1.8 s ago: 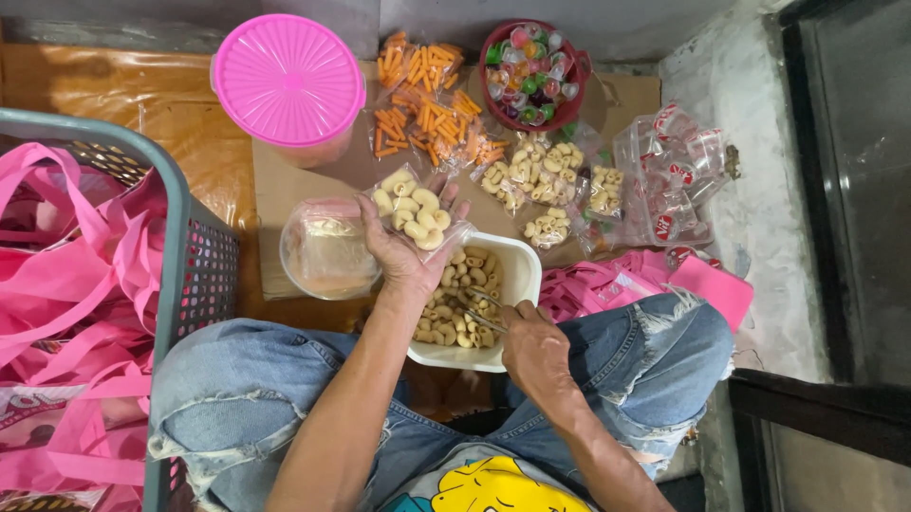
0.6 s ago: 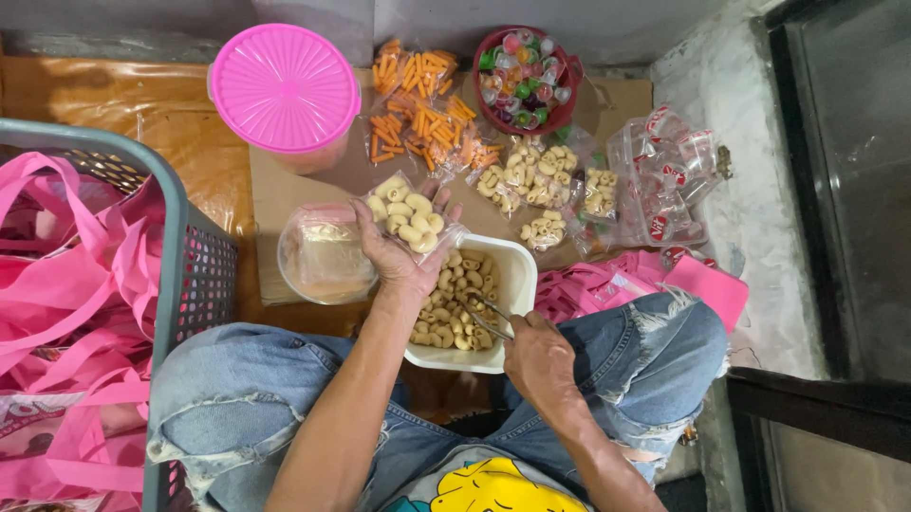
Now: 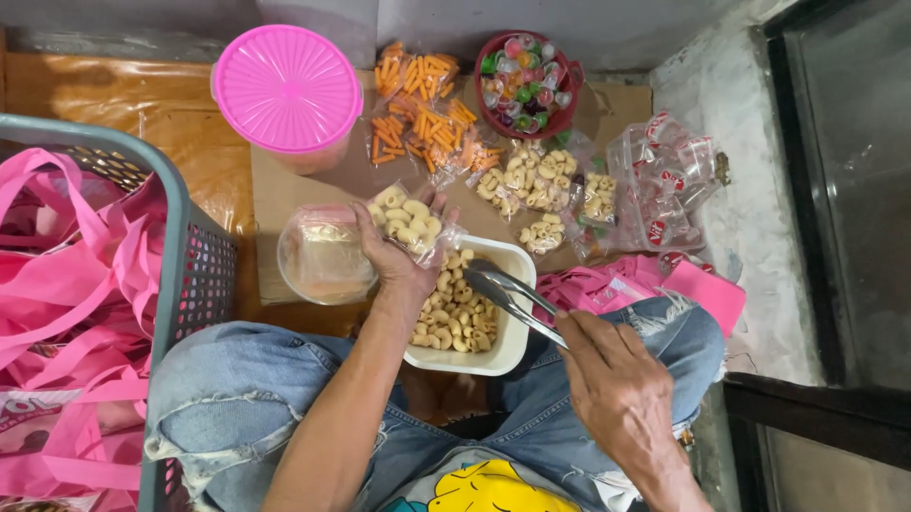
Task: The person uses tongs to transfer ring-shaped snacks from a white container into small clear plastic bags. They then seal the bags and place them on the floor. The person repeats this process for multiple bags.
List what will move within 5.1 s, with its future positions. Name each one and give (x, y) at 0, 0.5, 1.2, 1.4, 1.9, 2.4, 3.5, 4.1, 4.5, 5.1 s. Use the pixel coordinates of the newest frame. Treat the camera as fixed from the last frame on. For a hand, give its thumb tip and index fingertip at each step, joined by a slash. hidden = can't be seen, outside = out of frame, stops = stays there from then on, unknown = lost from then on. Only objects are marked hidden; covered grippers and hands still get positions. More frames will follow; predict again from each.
metal tongs: (518, 300) (504, 287) (467, 354) stops
small clear plastic snack bag: (407, 225) (416, 229) (427, 225) (431, 226) (464, 235) (500, 268) (509, 327) (513, 326) (514, 327) (506, 325)
left hand: (354, 204)/(406, 184) (360, 207)/(409, 191) (367, 204)/(422, 191) (371, 208)/(425, 192) (404, 221)/(446, 199) (429, 260)/(468, 229) (516, 297)/(510, 286) (519, 301)/(517, 276) (511, 298)/(509, 268) (507, 302)/(506, 269)
right hand: (562, 343)/(563, 315) (548, 329)/(550, 296) (459, 282)/(472, 266) (458, 262)/(468, 254) (514, 249)/(514, 245) (547, 273)/(551, 275) (540, 300)/(534, 298) (542, 299)/(537, 305) (539, 304)/(538, 304) (527, 308)/(527, 308)

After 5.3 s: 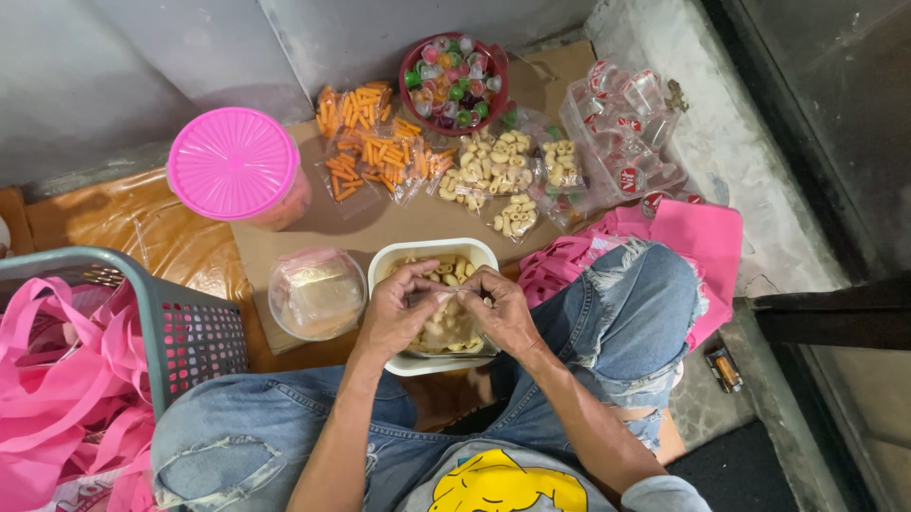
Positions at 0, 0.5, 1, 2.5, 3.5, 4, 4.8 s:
left hand: (446, 299)/(438, 261) (441, 296)/(441, 262) (436, 297)/(429, 261) (440, 296)/(435, 276) (443, 287)/(443, 291) (423, 273)/(425, 281) (427, 266)/(433, 276)
right hand: (457, 292)/(458, 294) (452, 293)/(451, 296) (452, 297)/(452, 298) (449, 303)/(448, 305) (452, 297)/(451, 301) (459, 302)/(459, 306) (474, 277)/(469, 288)

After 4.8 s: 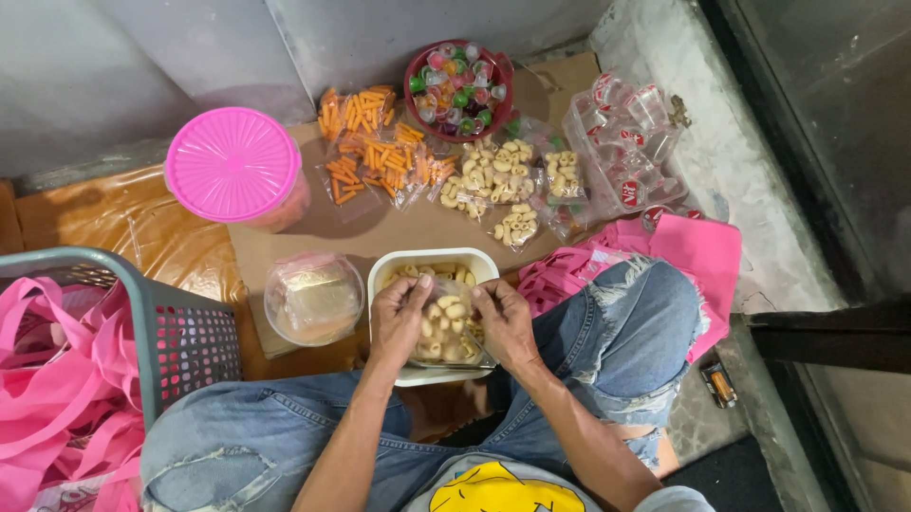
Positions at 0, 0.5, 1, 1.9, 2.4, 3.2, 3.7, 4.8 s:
metal tongs: (458, 366) (458, 366) (458, 366) (458, 366) (458, 366) (458, 366) (458, 366) (449, 333)
small clear plastic snack bag: (448, 324) (450, 324) (457, 335) (447, 323) (457, 324) (454, 321) (469, 322) (524, 219)
left hand: (429, 278)/(435, 288) (425, 270)/(431, 284) (464, 291)/(459, 296) (430, 269)/(426, 286) (440, 289)/(425, 276) (444, 290)/(424, 279) (439, 295)/(417, 283) (283, 253)/(275, 259)
right hand: (476, 290)/(471, 301) (482, 273)/(481, 292) (476, 277)/(472, 303) (442, 299)/(452, 288) (468, 284)/(464, 293) (455, 295)/(454, 302) (482, 280)/(477, 287) (453, 356)/(452, 335)

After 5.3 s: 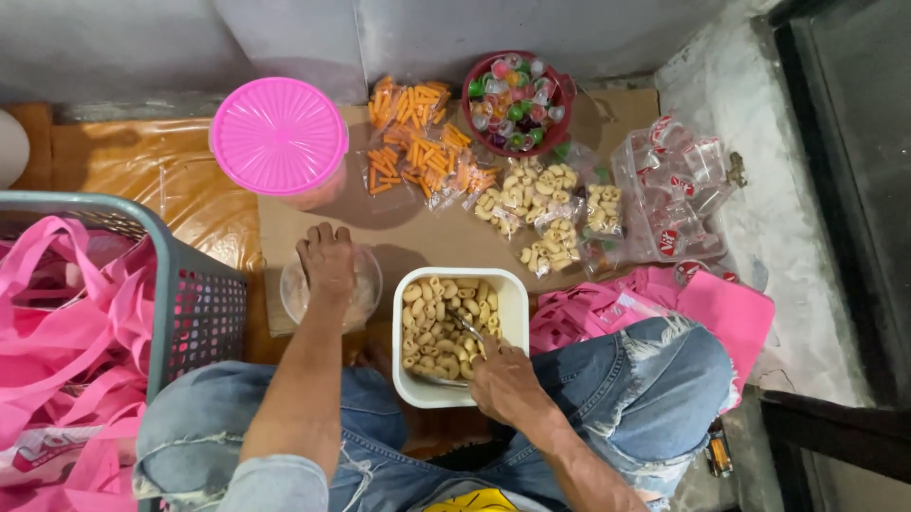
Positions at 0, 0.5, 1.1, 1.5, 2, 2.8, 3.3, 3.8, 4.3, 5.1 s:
metal tongs: (470, 338) (480, 344) (495, 371) (496, 356) (498, 343) (502, 365) (508, 378) (500, 371) (507, 372) (503, 365)
small clear plastic snack bag: hidden hidden hidden (342, 240) (422, 283) (445, 321) (428, 300) (406, 296) (421, 284) (425, 281)
left hand: (347, 271)/(340, 240) (328, 270)/(336, 245) (330, 265)/(334, 255) (344, 251)/(333, 233) (440, 301)/(423, 289) (447, 327)/(457, 316) (453, 329)/(460, 317) (446, 325)/(453, 297) (437, 306)/(448, 291) (450, 312)/(463, 294)
right hand: (473, 378)/(481, 368) (503, 389)/(501, 394) (530, 397)/(521, 378) (534, 393)/(527, 348) (527, 384)/(511, 359) (532, 396)/(521, 377) (527, 402)/(512, 385) (523, 403)/(515, 378) (531, 410)/(528, 376) (528, 398)/(518, 375)

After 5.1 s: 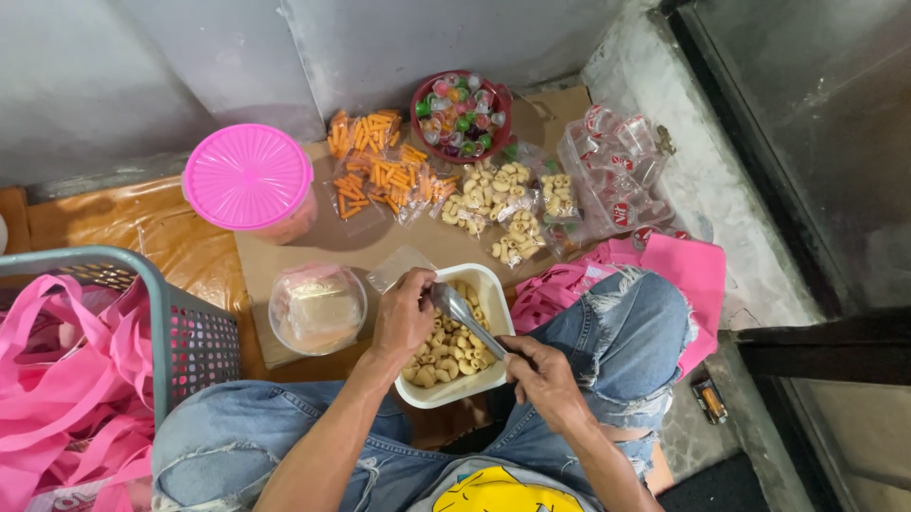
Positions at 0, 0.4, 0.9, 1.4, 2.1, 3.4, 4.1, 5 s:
metal tongs: (480, 329) (477, 334) (447, 303) (468, 305) (443, 317) (447, 311) (434, 299) (462, 313)
small clear plastic snack bag: (399, 273) (402, 272) (448, 280) (448, 281) (424, 299) (365, 262) stops
left hand: (427, 297)/(435, 278) (438, 299)/(444, 287) (490, 329)/(496, 327) (424, 262)/(399, 245) (421, 275)/(431, 283) (339, 233)/(355, 238) (362, 234)/(375, 246) (363, 244)/(367, 248)
right hand: (508, 357)/(498, 340) (500, 360)/(493, 343) (475, 335)/(472, 327) (496, 341)/(482, 327) (467, 346)/(462, 316) (470, 337)/(472, 322) (454, 329)/(458, 303) (479, 340)/(481, 321)

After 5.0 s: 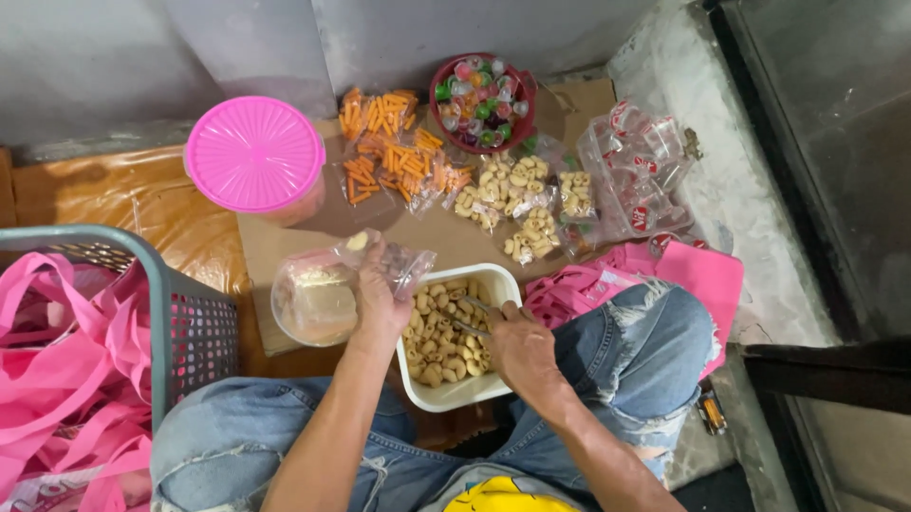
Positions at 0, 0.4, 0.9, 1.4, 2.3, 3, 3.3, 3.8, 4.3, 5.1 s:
metal tongs: (477, 316) (475, 316) (460, 300) (451, 302) (504, 323) (496, 324) (502, 330) (477, 320) (446, 333) (451, 299)
small clear plastic snack bag: (386, 262) (385, 262) (404, 266) (401, 263) (390, 261) (391, 263) (395, 263) (387, 258) (379, 256) (404, 255)
left hand: (381, 239)/(383, 243) (381, 239)/(382, 245) (411, 249)/(400, 246) (374, 243)/(413, 236) (379, 234)/(387, 245) (376, 235)/(382, 246) (384, 235)/(389, 239) (370, 230)/(376, 237) (361, 225)/(372, 237) (410, 243)/(428, 238)
right hand: (493, 345)/(496, 325) (497, 343)/(497, 331) (467, 333)/(477, 298) (461, 337)/(466, 300) (517, 350)/(523, 329) (509, 352)/(519, 336) (524, 363)/(531, 325) (489, 365)/(502, 326) (453, 348)/(465, 344) (466, 324)/(472, 297)

